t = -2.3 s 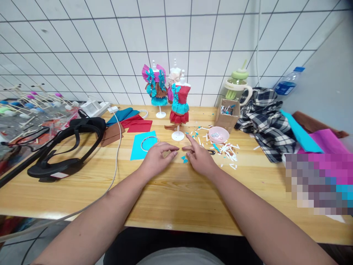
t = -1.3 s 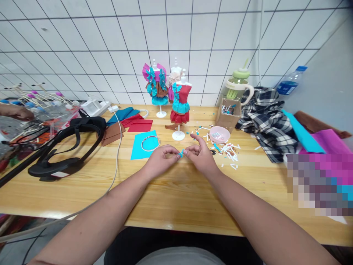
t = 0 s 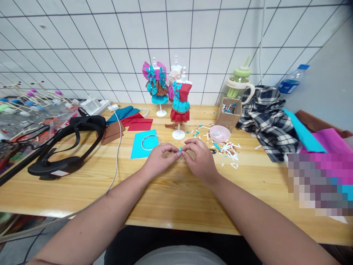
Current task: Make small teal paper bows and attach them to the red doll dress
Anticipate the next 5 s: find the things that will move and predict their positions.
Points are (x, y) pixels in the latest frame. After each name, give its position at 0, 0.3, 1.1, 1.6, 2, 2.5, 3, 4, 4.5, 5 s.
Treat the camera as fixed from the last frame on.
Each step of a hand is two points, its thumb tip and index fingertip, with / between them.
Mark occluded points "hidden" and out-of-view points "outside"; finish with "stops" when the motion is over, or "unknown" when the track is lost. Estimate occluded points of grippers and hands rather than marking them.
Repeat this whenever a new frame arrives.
small teal paper bow: (180, 150) (182, 150) (180, 154) (182, 147) (180, 150) (178, 149) (183, 133) (190, 66) (191, 72) (192, 73)
mini mannequin with red and teal dress: (180, 105) (180, 105) (180, 105) (180, 105) (180, 105) (180, 105) (180, 105) (183, 111) stops
left hand: (182, 153)/(180, 155) (181, 153)/(180, 155) (178, 154)/(180, 159) (179, 152)/(178, 146) (178, 150)/(176, 153) (182, 156)/(179, 159) (178, 155)/(178, 154) (182, 135)/(185, 139) stops
right hand: (184, 152)/(182, 152) (183, 153)/(184, 147) (181, 155)/(180, 151) (184, 149)/(185, 150) (183, 151)/(183, 151) (182, 151)/(182, 153) (187, 142)/(188, 146) (193, 91)/(195, 97) (193, 92)/(198, 92) (196, 95)/(200, 88)

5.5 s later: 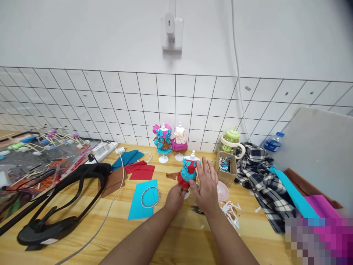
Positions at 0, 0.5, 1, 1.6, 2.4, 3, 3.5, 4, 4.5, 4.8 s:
thin ring of tape: (151, 197) (151, 197) (153, 204) (148, 204) (141, 207) stops
large teal paper sheet: (143, 199) (143, 199) (148, 191) (153, 196) (134, 188) stops
folded teal paper piece: hidden hidden hidden (167, 210) (177, 221) (178, 221) (181, 209) (183, 224) (179, 216) (177, 209)
left hand: (187, 188)/(189, 190) (187, 186)/(188, 187) (150, 200)/(147, 197) (148, 197)/(144, 201) (176, 227)/(177, 211) (177, 225)/(179, 226) (180, 209)/(181, 210) (188, 226)/(185, 222) (187, 225)/(184, 229) (184, 214)/(183, 214)
right hand: (192, 180)/(198, 162) (204, 204)/(203, 191) (207, 214)/(205, 215) (183, 228)/(177, 210) (186, 222)/(183, 212) (187, 223)/(185, 205) (189, 219)/(187, 206) (187, 217)/(186, 217) (195, 210)/(194, 204) (206, 215)/(207, 214)

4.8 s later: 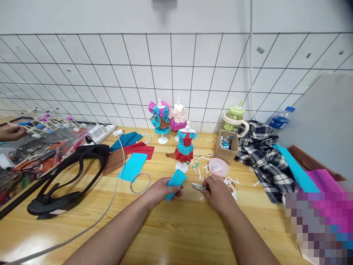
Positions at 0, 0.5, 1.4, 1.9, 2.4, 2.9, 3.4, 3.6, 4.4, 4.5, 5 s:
folded teal paper piece: (175, 184) (172, 186) (174, 190) (175, 191) (176, 189) (176, 188) (177, 191) stops
black thread snips: (199, 187) (192, 191) (183, 194) stops
left hand: (182, 188)/(181, 188) (177, 187)/(178, 189) (181, 192)/(180, 195) (181, 193)/(182, 193) (181, 191)/(183, 191) (180, 190)/(182, 191) (182, 194)/(182, 196) (182, 194)/(182, 197) (183, 192)/(183, 191) stops
right hand: (204, 189)/(205, 188) (194, 195)/(192, 192) (185, 194)/(184, 200) (185, 194)/(183, 199) (185, 192)/(184, 197) (185, 193)/(185, 199) (184, 194)/(183, 200) (185, 193)/(184, 200) (185, 193)/(185, 198) stops

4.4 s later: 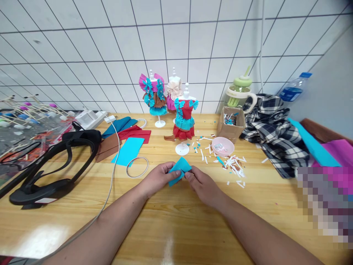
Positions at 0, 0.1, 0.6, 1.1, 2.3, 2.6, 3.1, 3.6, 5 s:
folded teal paper piece: (178, 172) (178, 172) (178, 171) (178, 171) (180, 173) (179, 173) (179, 177) (179, 176) (171, 175)
left hand: (183, 172)/(184, 172) (183, 172)/(183, 172) (181, 170)/(184, 172) (181, 169)/(184, 170) (183, 170)/(182, 172) (182, 169)/(182, 171) (184, 172)/(182, 176) (183, 172)/(182, 174) (179, 168)/(176, 171)
right hand: (186, 173)/(186, 179) (186, 173)/(186, 179) (186, 173)/(187, 179) (186, 173)/(185, 179) (186, 172)/(187, 179) (186, 172)/(186, 179) (186, 172)/(187, 181) (186, 173)/(186, 180) (188, 174)/(189, 172)

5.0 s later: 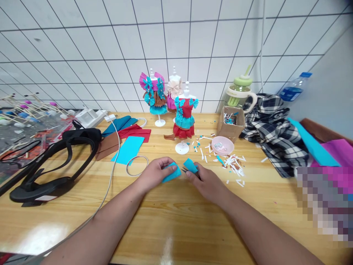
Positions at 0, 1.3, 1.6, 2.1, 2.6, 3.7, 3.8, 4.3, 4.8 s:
folded teal paper piece: (171, 173) (152, 160) stops
narrow teal paper strip: (190, 166) (185, 172) (187, 168) (185, 170) (187, 165) (188, 179) (187, 184) (183, 176) (176, 171)
black thread snips: (186, 171) (196, 168) (203, 163) (202, 166) (214, 159) (215, 164) (217, 162) (213, 167) (187, 172)
left hand: (178, 167)/(176, 169) (185, 174)/(181, 176) (184, 171)/(179, 174) (183, 174)/(182, 175) (177, 169)/(176, 172) (185, 178)/(187, 178) (186, 178)/(186, 181) (184, 175)/(183, 173) (182, 170)/(181, 160)
right hand: (188, 172)/(188, 171) (190, 170)/(190, 171) (194, 164)/(195, 166) (188, 172)/(190, 159) (200, 158)/(201, 158) (196, 166)/(198, 165) (199, 162)/(201, 161) (207, 154)/(202, 150) (190, 171)/(191, 181)

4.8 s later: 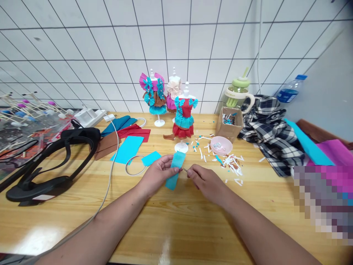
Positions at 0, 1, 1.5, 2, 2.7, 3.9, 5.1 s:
narrow teal paper strip: (175, 170) (177, 171) (179, 171) (180, 171) (180, 171) (180, 171) (181, 176)
black thread snips: (186, 171) (186, 172) (186, 173) (186, 174) (186, 174) (186, 174) (186, 179)
left hand: (181, 168)/(180, 159) (184, 172)/(182, 159) (185, 175)/(182, 161) (186, 177)/(184, 162) (185, 175)/(183, 160) (186, 176)/(184, 161) (184, 181)/(189, 163)

